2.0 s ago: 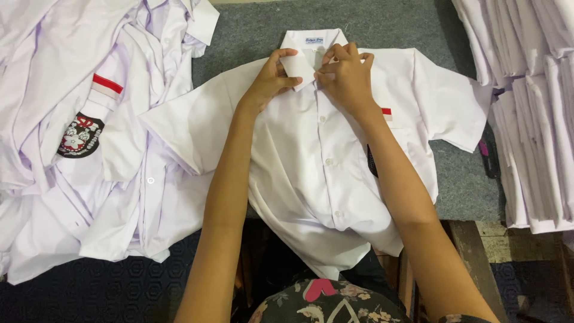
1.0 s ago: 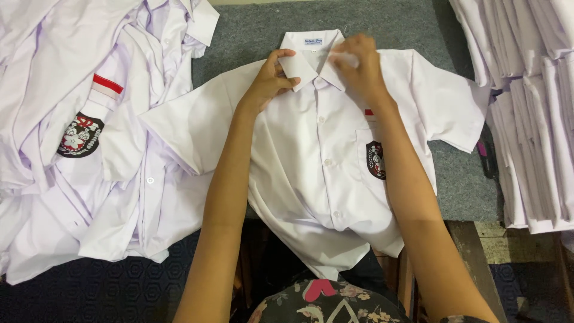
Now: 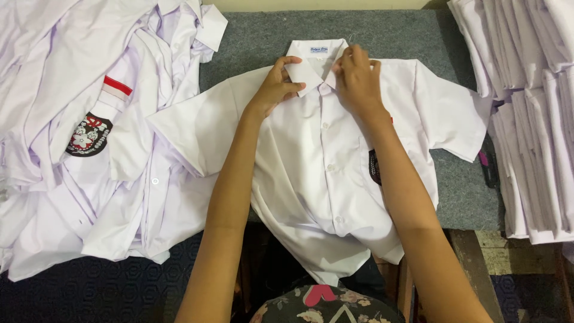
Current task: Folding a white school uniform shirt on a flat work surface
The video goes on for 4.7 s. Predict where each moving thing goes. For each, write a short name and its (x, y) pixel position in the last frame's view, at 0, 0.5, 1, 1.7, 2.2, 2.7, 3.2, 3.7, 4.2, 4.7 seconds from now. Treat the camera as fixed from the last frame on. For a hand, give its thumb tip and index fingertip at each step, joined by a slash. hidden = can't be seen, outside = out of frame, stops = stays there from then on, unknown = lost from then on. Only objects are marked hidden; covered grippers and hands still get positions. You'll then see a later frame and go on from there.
white short-sleeved school uniform shirt: (328, 160) (329, 161) (328, 160) (332, 161) (330, 161) (332, 164) (300, 165) (294, 170) (346, 62) (326, 34)
left hand: (304, 85)/(299, 63) (275, 68)/(275, 57) (291, 69)/(283, 53) (295, 65)/(289, 46) (428, 90)/(435, 64) (403, 93)/(403, 69) (279, 73)/(274, 69) (257, 105)/(251, 103) (239, 5)/(237, 0) (213, 27)/(210, 16)
right hand: (338, 65)/(341, 66) (365, 56)/(360, 54) (380, 50)/(381, 42) (384, 79)/(378, 70) (437, 215)/(443, 214) (407, 235)/(398, 234) (333, 250)/(352, 220) (324, 230)/(341, 236) (452, 71)/(463, 70) (385, 68)/(383, 42)

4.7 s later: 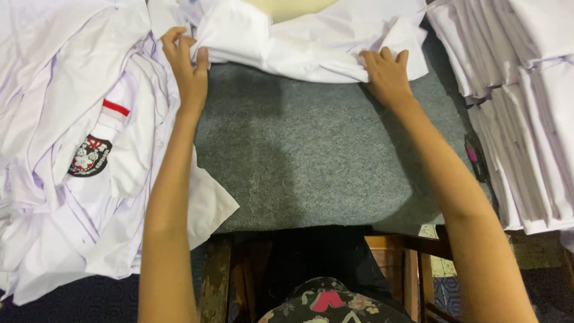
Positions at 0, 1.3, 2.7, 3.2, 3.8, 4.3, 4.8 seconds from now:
white short-sleeved school uniform shirt: (309, 47) (319, 87) (307, 131) stops
left hand: (202, 48)/(199, 38) (204, 125)/(204, 139) (253, 192)/(253, 177) (270, 193)/(272, 170) stops
right hand: (369, 74)/(365, 50) (455, 125)/(466, 119) (415, 198)/(411, 182) (425, 193)/(425, 208) (384, 193)/(381, 210) (324, 205)/(315, 197) (297, 209)/(299, 210)

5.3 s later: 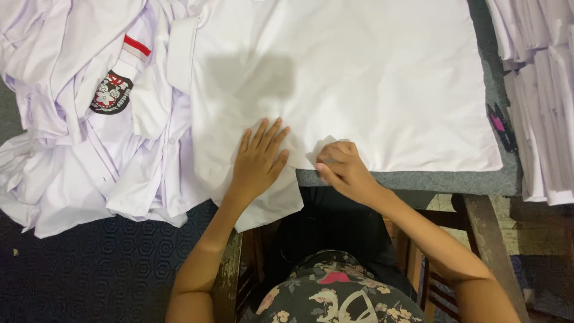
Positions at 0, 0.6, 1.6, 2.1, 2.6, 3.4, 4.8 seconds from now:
white short-sleeved school uniform shirt: (332, 90) (332, 90) (336, 90) (335, 93) (341, 101) stops
left hand: (286, 152)/(288, 129) (283, 153)/(283, 126) (212, 166)/(206, 156) (202, 72)/(201, 73) outside outside (284, 19)/(282, 1)
right hand: (313, 167)/(323, 179) (438, 141)/(447, 121) (497, 154)/(511, 156) (477, 56)/(478, 49) outside outside/(448, 2) (335, 26)/(332, 13)

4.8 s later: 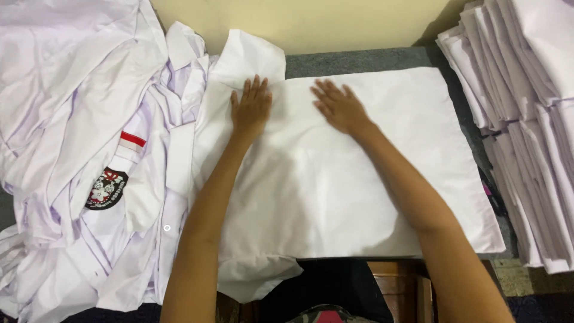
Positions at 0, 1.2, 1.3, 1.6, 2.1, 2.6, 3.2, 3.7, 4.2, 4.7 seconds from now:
left hand: (269, 95)/(267, 78) (321, 109)/(318, 91) (321, 110)/(314, 90) (320, 108)/(312, 88) (320, 109)/(312, 89) (321, 109)/(313, 88) (321, 110)/(314, 89) (320, 109)/(313, 89) (320, 109)/(312, 89) (334, 113)/(326, 90)
right hand: (316, 101)/(312, 88) (382, 105)/(383, 89) (409, 100)/(413, 84) (437, 96)/(430, 78) (416, 132)/(418, 114) (409, 139)/(407, 124) (345, 129)/(343, 108) (417, 82)/(423, 66) (336, 183)/(330, 159) (418, 160)/(422, 140)

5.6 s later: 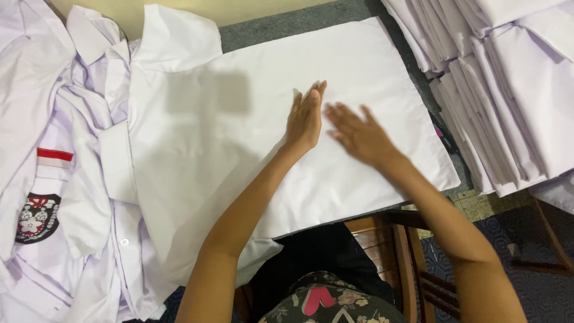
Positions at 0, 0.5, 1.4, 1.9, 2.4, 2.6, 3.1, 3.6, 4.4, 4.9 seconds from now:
left hand: (315, 93)/(327, 83) (331, 104)/(335, 95) (302, 174)/(314, 168) (164, 221)/(176, 205) (156, 219)/(180, 213) (157, 218)/(180, 214) (158, 218)/(182, 216) (162, 244)/(181, 233) (140, 152)/(135, 126) (109, 143)/(120, 115)
right hand: (333, 134)/(327, 112) (345, 158)/(343, 131) (353, 187)/(341, 173) (214, 253)/(192, 229) (251, 282)/(252, 279) (250, 274)/(252, 262) (271, 264)/(265, 257) (290, 248)/(274, 232) (191, 176)/(176, 153) (215, 114)/(209, 97)

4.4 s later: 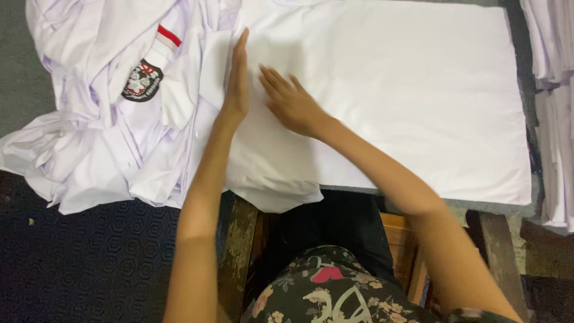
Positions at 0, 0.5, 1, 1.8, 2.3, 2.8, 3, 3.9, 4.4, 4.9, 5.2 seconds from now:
left hand: (244, 55)/(244, 33) (219, 39)/(232, 21) (219, 43)/(233, 24) (272, 53)/(256, 31) (284, 32)/(281, 10) (286, 31)/(284, 9) (285, 33)/(283, 12) (286, 32)/(284, 12) (286, 31)/(284, 12) (286, 32)/(285, 12) (308, 30)/(314, 7)
right hand: (269, 101)/(263, 75) (304, 57)/(303, 40) (266, 76)/(263, 51) (353, 25)/(358, 2) (356, 35)/(353, 20) (377, 45)/(381, 24) (298, 91)/(292, 71) (325, 123)/(314, 102) (370, 105)/(369, 81) (414, 52)/(416, 33) (437, 29)/(443, 12)

